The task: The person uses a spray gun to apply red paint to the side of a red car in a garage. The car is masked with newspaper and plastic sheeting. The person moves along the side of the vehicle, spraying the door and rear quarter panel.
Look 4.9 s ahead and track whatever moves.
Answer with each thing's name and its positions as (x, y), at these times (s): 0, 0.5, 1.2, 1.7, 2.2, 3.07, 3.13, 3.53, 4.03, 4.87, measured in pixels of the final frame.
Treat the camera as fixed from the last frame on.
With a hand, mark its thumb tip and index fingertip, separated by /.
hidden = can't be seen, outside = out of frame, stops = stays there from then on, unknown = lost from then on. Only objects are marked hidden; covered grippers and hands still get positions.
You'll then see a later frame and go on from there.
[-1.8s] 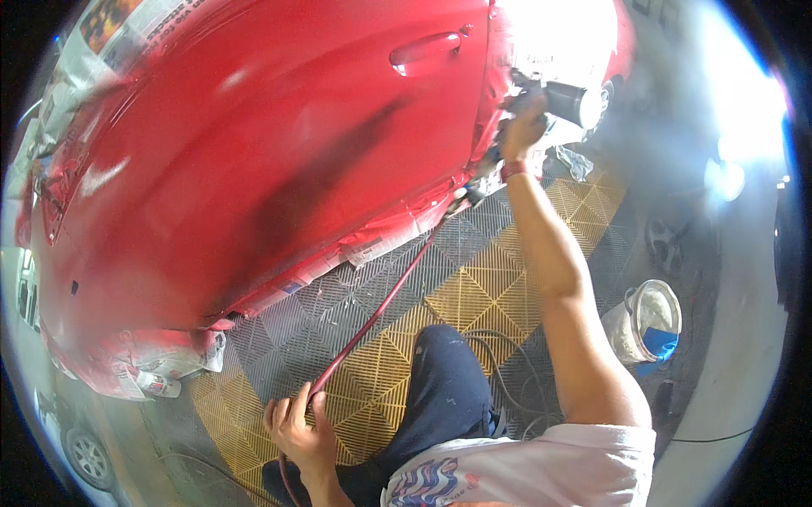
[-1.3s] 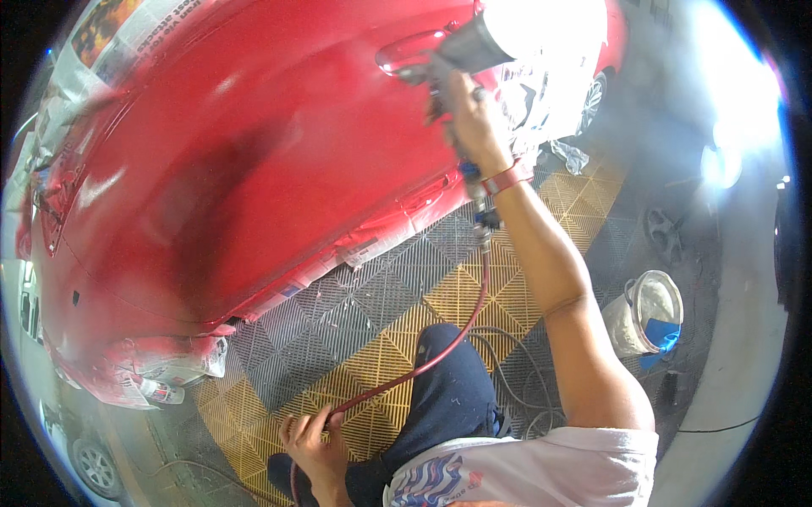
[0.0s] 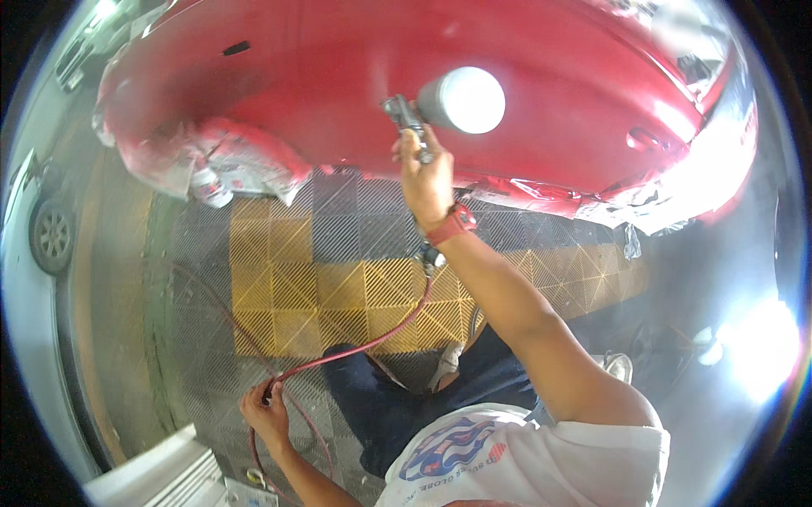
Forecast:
spray gun with gray paint cup: (421, 114) (207, 96) (594, 146) (683, 188) (716, 175) (354, 54) (326, 55) (188, 54) (565, 76) (719, 175)
red air hose: (368, 345) (256, 393) (476, 374) (615, 326) (630, 299) (281, 424) (273, 423) (231, 409) (428, 405) (668, 320)
left hand: (278, 386)/(268, 383) (237, 482)/(236, 481) (352, 435)/(337, 431) (500, 395)/(482, 389) (471, 373)/(446, 368) (223, 465)/(227, 472) (223, 470)/(229, 476) (218, 478)/(224, 482) (273, 427)/(268, 419) (551, 361)/(528, 351)
right hand: (402, 133)/(403, 123) (188, 117)/(199, 111) (585, 158)/(570, 165) (679, 193)/(665, 202) (716, 167)/(696, 177) (333, 61)/(356, 67) (298, 63)/(321, 61) (166, 64)/(179, 75) (549, 77)/(545, 90) (719, 173)/(705, 184)

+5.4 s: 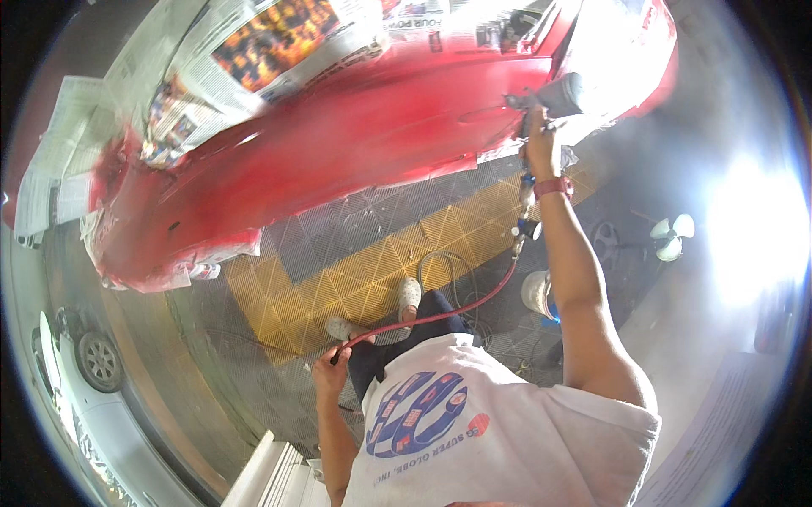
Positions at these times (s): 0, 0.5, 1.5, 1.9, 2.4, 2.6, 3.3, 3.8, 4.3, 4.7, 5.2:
spray gun with gray paint cup: (537, 103) (291, 177) (252, 176) (469, 118) (589, 93) (611, 90) (330, 115) (172, 190) (267, 126) (501, 87) (617, 75)
red air hose: (436, 317) (328, 378) (314, 382) (402, 345) (497, 296) (499, 274) (365, 360) (296, 383) (327, 372) (416, 335) (516, 257)
left hand: (347, 351)/(343, 345) (302, 408)/(302, 407) (288, 406)/(288, 404) (326, 359)/(321, 354) (395, 322)/(382, 314) (391, 314)/(378, 308) (304, 380)/(302, 375) (277, 415)/(278, 413) (285, 393)/(285, 387) (324, 351)/(318, 343) (399, 312)/(383, 305)
right hand: (534, 105)/(522, 121) (279, 190)/(289, 192) (235, 199)/(249, 193) (453, 127)/(449, 140) (583, 91)/(570, 104) (600, 77)/(591, 88) (319, 121)/(327, 144) (161, 206)/(177, 210) (250, 136)/(266, 145) (489, 85)/(482, 102) (606, 64)/(591, 75)

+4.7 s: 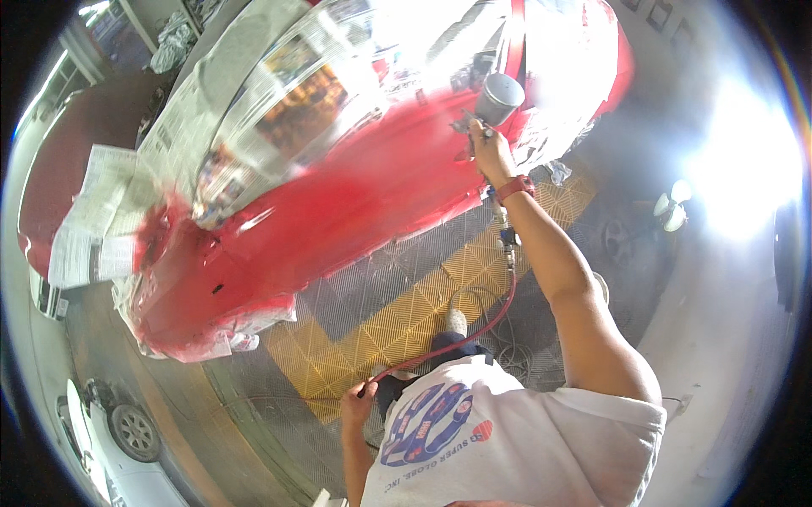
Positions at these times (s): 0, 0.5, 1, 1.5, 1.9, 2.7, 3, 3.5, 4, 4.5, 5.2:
spray gun with gray paint cup: (481, 120) (572, 79) (564, 65) (551, 45) (575, 24) outside outside outside (559, 112) (388, 266) (260, 350)
red air hose: (459, 343) (530, 256) (553, 250) (559, 241) (565, 213) (575, 189) (564, 177) (516, 155) (463, 299) (350, 444) (292, 463)
left hand: (377, 384)/(369, 379) (440, 330)/(425, 330) (460, 314)/(443, 314) (467, 308)/(449, 310) (474, 295)/(457, 295) (481, 284)/(464, 286) (472, 282)/(459, 285) (418, 302)/(413, 310) (407, 402)/(406, 411) (375, 492)/(393, 491) outside
right hand: (471, 121)/(469, 137) (560, 74)/(552, 87) (562, 63)/(551, 75) (556, 44)/(546, 58) (569, 19)/(557, 32) outside outside outside (564, 93)/(548, 98) (379, 269)/(377, 266) (260, 356)/(261, 359)

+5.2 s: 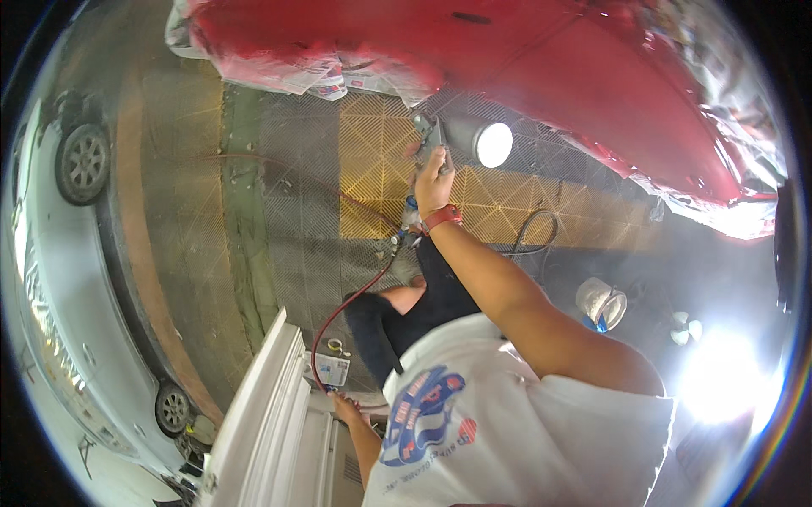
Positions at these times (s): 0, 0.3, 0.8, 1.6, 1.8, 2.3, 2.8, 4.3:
spray gun with gray paint cup: (441, 137) (450, 118) (425, 111) (303, 90) (384, 97) (474, 116) (264, 72) (238, 61)
red air hose: (340, 308) (278, 193) (265, 162) (237, 223) (259, 234) (263, 226) (213, 256) (201, 259)
left hand: (325, 390)/(343, 390) (265, 292)/(274, 301) (226, 237)/(229, 247) (203, 266)/(204, 272) (209, 263)/(208, 267) (202, 260)/(205, 264) (176, 279)/(179, 285) (176, 282)/(181, 285)
right hand: (441, 146)/(423, 147) (458, 118)/(441, 109) (419, 112)/(415, 104) (285, 105)/(296, 95) (364, 106)/(359, 117) (455, 108)/(442, 121) (243, 81)/(261, 84) (217, 72)/(242, 58)

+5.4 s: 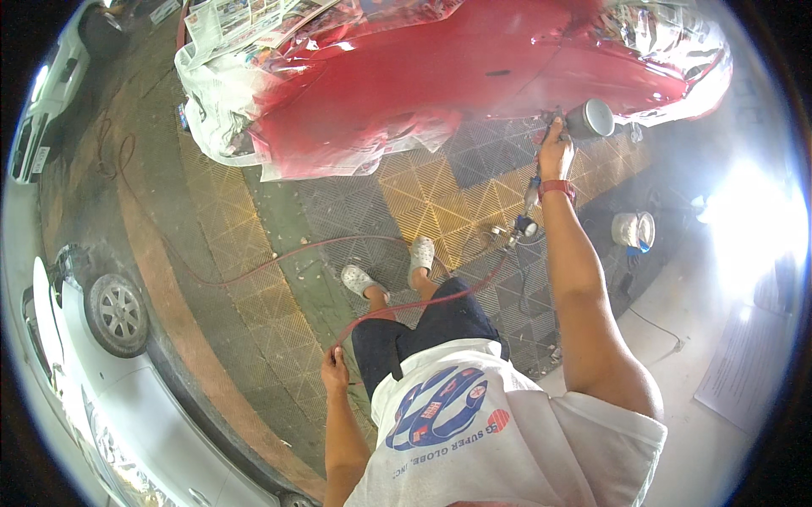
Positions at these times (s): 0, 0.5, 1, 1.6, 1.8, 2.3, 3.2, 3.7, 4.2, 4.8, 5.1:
spray gun with gray paint cup: (563, 124) (393, 132) (388, 168) (476, 149) (400, 153) (422, 126) (432, 112) (293, 143) (466, 103) (583, 91) (443, 90)
red air hose: (424, 303) (379, 338) (373, 331) (351, 300) (364, 330) (396, 333) (385, 335) (340, 348) (413, 319) (402, 283) (387, 327)
left hand: (337, 348)/(337, 349) (316, 375)/(317, 377) (318, 380)/(318, 384) (298, 365)/(301, 368) (307, 375)/(307, 378) (320, 364)/(319, 366) (310, 366)/(312, 366) (303, 392)/(307, 391) (328, 342)/(325, 343) (324, 329)/(323, 330) (315, 355)/(317, 357)
right hand: (556, 116)/(539, 133) (383, 144)/(390, 143) (376, 181)/(379, 174) (462, 150)/(453, 161) (388, 172)/(390, 168) (412, 140)/(413, 143) (423, 123)/(425, 129) (281, 156)/(291, 142) (457, 113)/(455, 123) (571, 82)/(557, 97) (430, 98)/(429, 111)

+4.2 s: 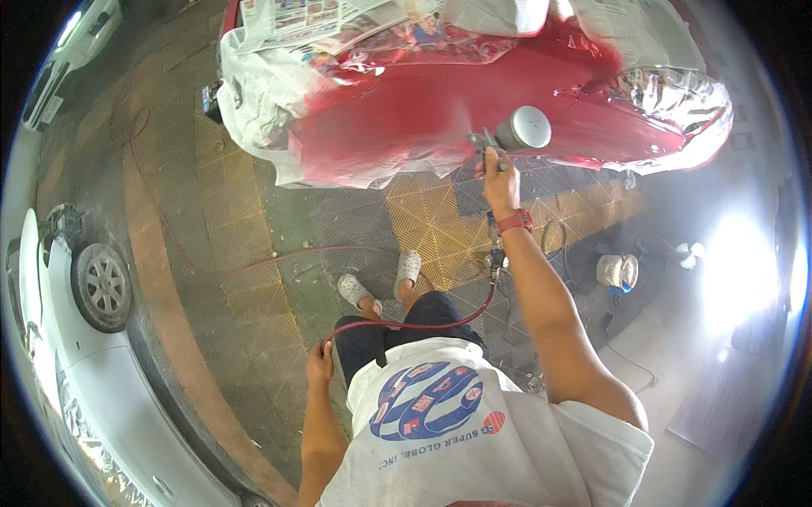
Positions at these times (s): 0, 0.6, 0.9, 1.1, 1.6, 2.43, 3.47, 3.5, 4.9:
spray gun with gray paint cup: (496, 141) (593, 143) (481, 126) (396, 132) (390, 120) (613, 129) (376, 86) (387, 83) (551, 81)
red air hose: (420, 326) (415, 291) (396, 331) (370, 340) (382, 341) (453, 293) (389, 337) (393, 334) (448, 309)
left hand: (328, 342)/(323, 343) (327, 329)/(324, 330) (313, 354)/(313, 356) (300, 369)/(301, 369) (309, 368)/(310, 368) (353, 320)/(347, 320) (315, 368)/(314, 367) (317, 364)/(316, 363) (340, 318)/(337, 316)
right hand: (488, 148)/(483, 156) (584, 134)/(570, 145) (469, 131)/(464, 142) (382, 143)/(387, 137) (380, 128)/(383, 124) (608, 119)/(594, 132) (367, 95)/(366, 104) (378, 91)/(377, 99) (543, 77)/(528, 90)

